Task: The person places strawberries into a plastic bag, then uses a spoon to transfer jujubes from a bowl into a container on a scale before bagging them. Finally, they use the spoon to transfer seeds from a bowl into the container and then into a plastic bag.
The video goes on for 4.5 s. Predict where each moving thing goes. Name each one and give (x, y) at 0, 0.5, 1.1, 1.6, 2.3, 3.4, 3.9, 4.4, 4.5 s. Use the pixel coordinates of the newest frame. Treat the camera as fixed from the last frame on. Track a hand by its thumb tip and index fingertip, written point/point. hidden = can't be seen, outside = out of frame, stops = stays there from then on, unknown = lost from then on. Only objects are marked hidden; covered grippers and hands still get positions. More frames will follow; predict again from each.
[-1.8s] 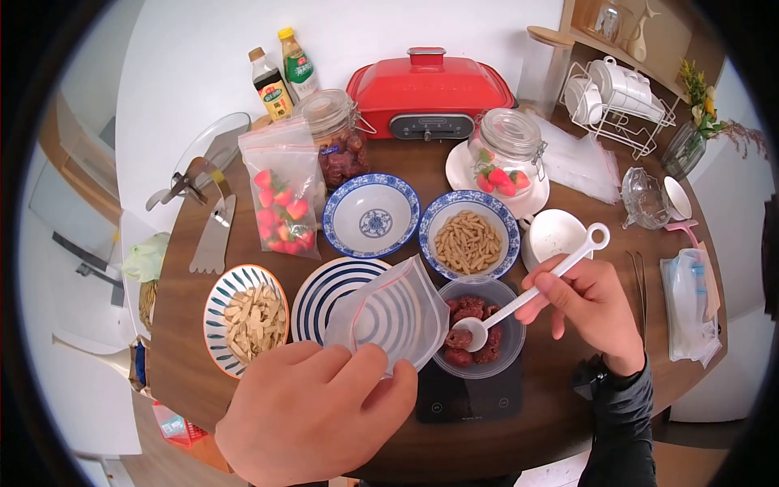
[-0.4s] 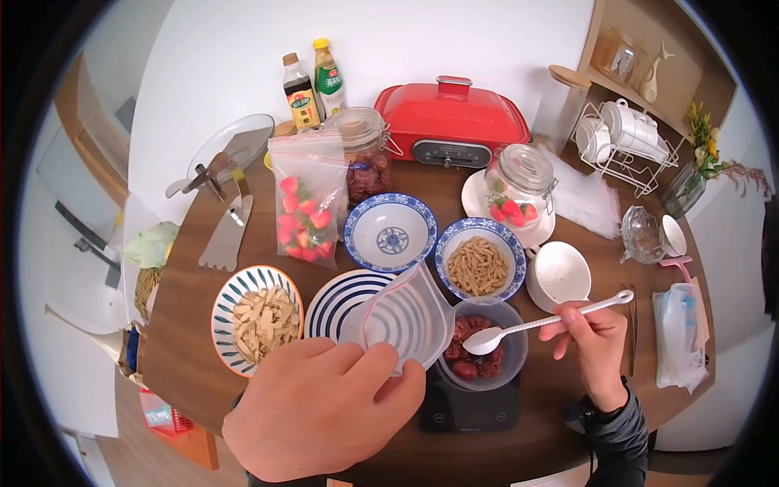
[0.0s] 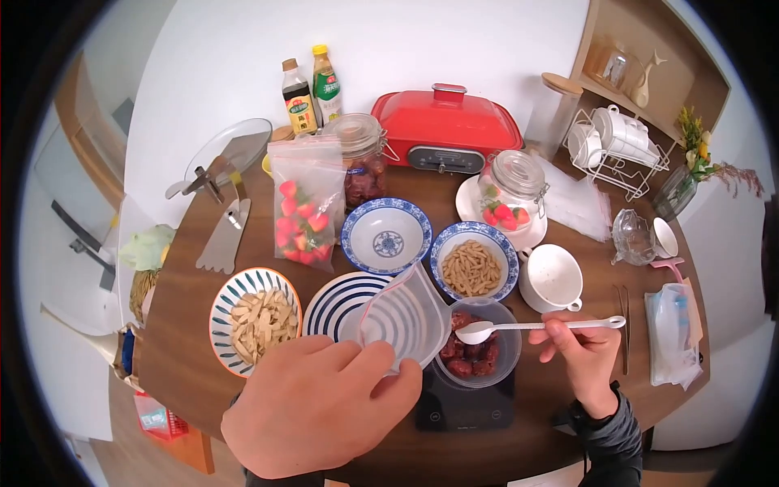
clear zip bag: (402, 319) (400, 312) (411, 299) (417, 293) (417, 296) (430, 304) (421, 288) (427, 290) (435, 286)
white plastic spoon: (539, 325) (534, 307) (527, 304) (573, 314) (531, 299) (553, 318) (538, 335) (514, 315) (520, 310)
dried red jujube: (461, 321) (467, 316) (418, 285) (387, 304) (387, 308) hidden hidden hidden hidden
left hand: (374, 397)/(402, 374) (375, 378)/(397, 362) (377, 356)/(409, 339) (390, 359)/(409, 341) (391, 365)/(413, 344) (415, 369)/(435, 355) (402, 353)/(415, 339) (406, 352)/(421, 337) (410, 346)/(424, 330)
right hand: (549, 326)/(542, 316) (559, 297)/(544, 298) (544, 332)/(539, 305) (564, 314)/(564, 310) (533, 293)/(526, 293) (574, 355)/(562, 331) (532, 336)/(527, 331) (524, 294)/(510, 307) (532, 285)/(518, 298)

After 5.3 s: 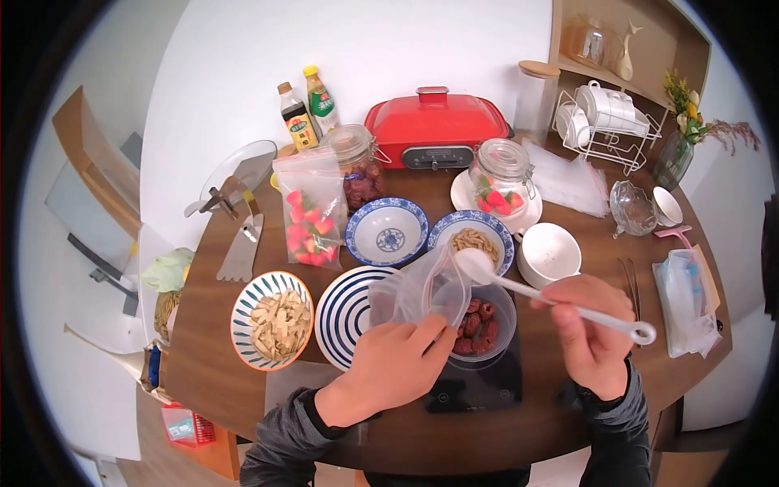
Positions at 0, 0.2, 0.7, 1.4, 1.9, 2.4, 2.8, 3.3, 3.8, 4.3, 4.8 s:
white plastic spoon: (548, 298) (571, 305) (510, 297) (529, 303) (543, 298) (528, 286) (523, 286) (520, 292) (521, 305) (538, 280) (524, 290)
round clear plastic container: (475, 325) (475, 325) (475, 325) (475, 325) (475, 325) (475, 325) (477, 332) (477, 342) (477, 351) (474, 329) (472, 332)
dried red jujube: hidden hidden (446, 323) (440, 294) hidden hidden hidden hidden hidden hidden hidden
left hand: (438, 348)/(448, 331) (432, 346)/(442, 334) (422, 339)/(432, 323) (416, 347)/(428, 331) (410, 349)/(428, 330) (424, 352)/(439, 336) (420, 349)/(436, 332) (418, 348)/(433, 331) (414, 348)/(433, 329) (413, 350)/(434, 327) (421, 346)/(435, 330)
right hand: (548, 306)/(546, 293) (563, 297)/(560, 292) (504, 297)/(499, 296) (546, 306)/(535, 301) (530, 298)/(529, 295) (530, 274)/(522, 287) (529, 271)/(519, 286) (525, 272)/(517, 291) (519, 301)/(513, 315) (535, 276)/(526, 280) (523, 280)/(518, 293)

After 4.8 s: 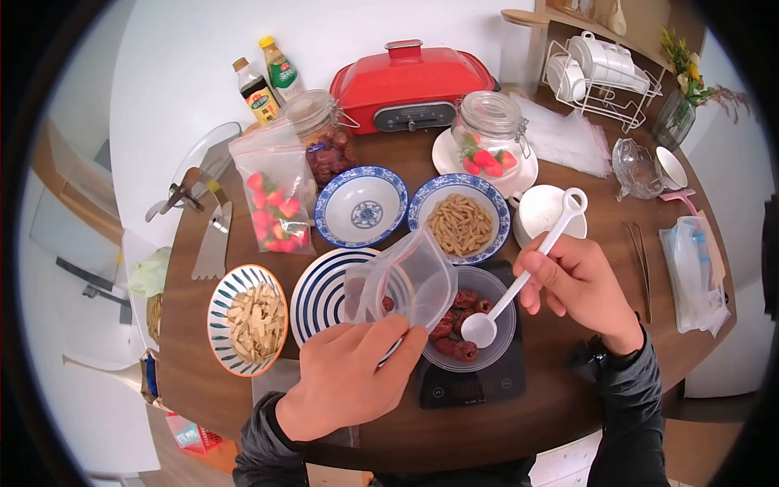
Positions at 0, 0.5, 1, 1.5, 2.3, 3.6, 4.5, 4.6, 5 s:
clear zip bag: (403, 282) (398, 283) (394, 283) (387, 291) (391, 291) (394, 290) stops
white plastic spoon: (527, 274) (514, 280) (529, 262) (551, 294) (514, 322) (510, 275) (552, 305) (537, 303) (502, 331)
round clear plastic container: (466, 319) (462, 323) (463, 325) (453, 331) (453, 331) (459, 333) (446, 338) stops
dried red jujube: (465, 351) (451, 358) (471, 320) hidden hidden hidden hidden hidden hidden
left hand: (405, 349)/(419, 332) (400, 352)/(417, 332) (400, 349)/(413, 334) (397, 357)/(414, 342) (393, 358)/(410, 338) (396, 356)/(410, 339) (390, 358)/(410, 340) stops
right hand: (526, 262)/(519, 277) (519, 258)/(507, 275) (550, 226)/(534, 242) (591, 307)/(569, 279) (497, 332)/(500, 323) (517, 243)/(507, 262) (553, 299)/(552, 293) (527, 309)/(529, 300) (490, 341)/(489, 339)

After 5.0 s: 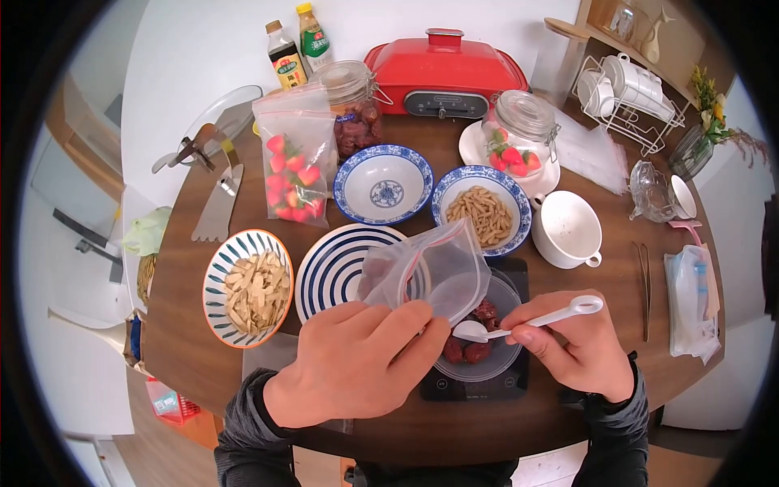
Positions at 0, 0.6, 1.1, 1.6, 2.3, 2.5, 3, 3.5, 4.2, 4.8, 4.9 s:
clear zip bag: (428, 272) (428, 273) (429, 270) (428, 273) (424, 273) (423, 274) (424, 273) (421, 272) (423, 273) (376, 249) (355, 238)
white plastic spoon: (527, 325) (519, 346) (522, 348) (518, 343) (514, 340) (513, 344) (552, 321) (547, 327) stops
round clear plastic container: (471, 326) (467, 334) (467, 336) (464, 340) (459, 348) (458, 350) (463, 343) (468, 337) stops
left hand: (410, 344)/(436, 324) (407, 345)/(437, 325) (408, 344)/(438, 324) (409, 348)/(437, 323) (406, 346)/(438, 324) (407, 345)/(437, 325) (407, 343)/(437, 323) (406, 341)/(434, 323) (413, 343)/(433, 319) (355, 290)/(361, 269) (334, 277)/(341, 260)
right hand: (515, 334)/(513, 332) (506, 364)/(500, 351) (517, 355)/(513, 342) (501, 366)/(502, 346) (503, 356)/(498, 336) (504, 359)/(500, 346) (537, 328)/(541, 318) (528, 342)/(532, 327) (541, 334)/(549, 328) (525, 337)/(539, 320) (527, 337)/(540, 320)

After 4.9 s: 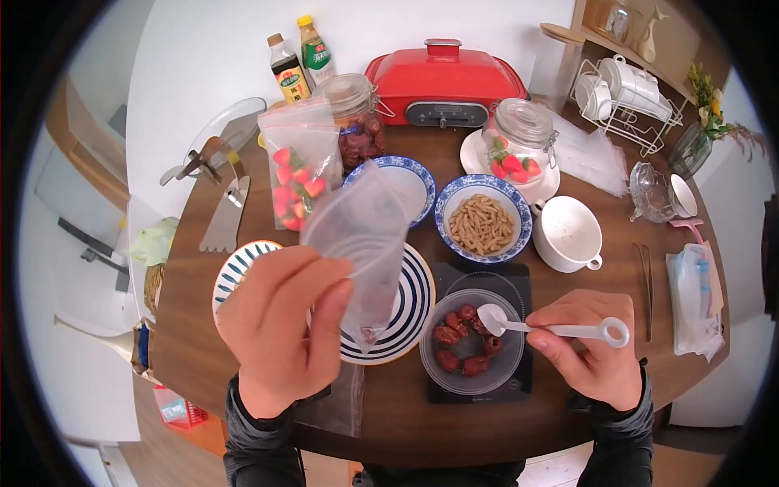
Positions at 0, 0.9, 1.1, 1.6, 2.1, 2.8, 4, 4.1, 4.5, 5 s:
clear zip bag: (362, 250) (367, 242) (393, 257) (405, 261) stops
white plastic spoon: (550, 330) (552, 330) (554, 330) (508, 345) (538, 317) (522, 328) (542, 289) (535, 294) (530, 302) (536, 273)
round clear plastic container: (472, 341) (472, 341) (472, 341) (478, 328) (480, 308) stops
left hand: (343, 286)/(349, 271) (356, 293)/(360, 277) (382, 324)/(395, 307) (394, 325)/(403, 313) (386, 336)/(404, 312) stops
right hand: (526, 339)/(538, 323) (530, 342)/(537, 323) (533, 334)/(544, 317) (507, 359)/(509, 343) (528, 328)/(527, 316) (516, 328)/(512, 318) (533, 288)/(530, 284) (531, 289)/(529, 285) (529, 298)/(528, 293) (547, 253)/(535, 267)

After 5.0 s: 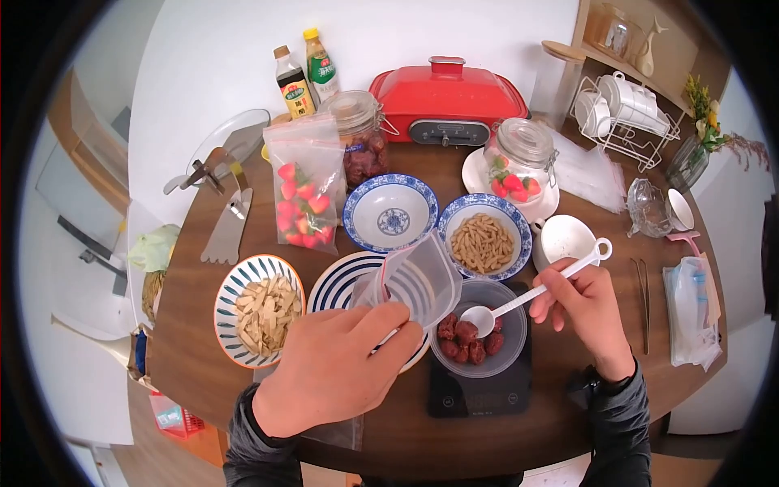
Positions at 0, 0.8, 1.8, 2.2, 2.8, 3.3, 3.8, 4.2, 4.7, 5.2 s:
clear zip bag: (410, 282) (398, 283) (330, 272) (309, 295) (311, 305) (312, 265) (370, 264) (371, 262) (383, 276) (393, 288)
white plastic spoon: (536, 291) (553, 317) (584, 388) (455, 395) (443, 401) (563, 311) (523, 297) (514, 292) (538, 265) (491, 334)
dried red jujube: hidden (446, 327) (446, 327) (446, 327) (446, 327) (446, 327) (446, 327) (446, 328) (456, 291) (399, 319)
left hand: (391, 353)/(413, 330) (391, 343)/(399, 332) (297, 269)/(292, 264) (237, 293)/(242, 287) (234, 272)/(235, 267) (306, 289)/(300, 282) (370, 341)/(369, 324) (371, 338)/(370, 321) (369, 350)/(371, 340) (379, 364)/(382, 351)
right hand: (547, 272)/(535, 285) (557, 337)/(554, 316) (545, 400)/(551, 382) (400, 411)/(442, 399) (409, 412)/(414, 401) (544, 312)/(549, 309) (511, 295)/(515, 292) (525, 270)/(516, 281) (593, 229)/(572, 244) (509, 355)/(503, 321)

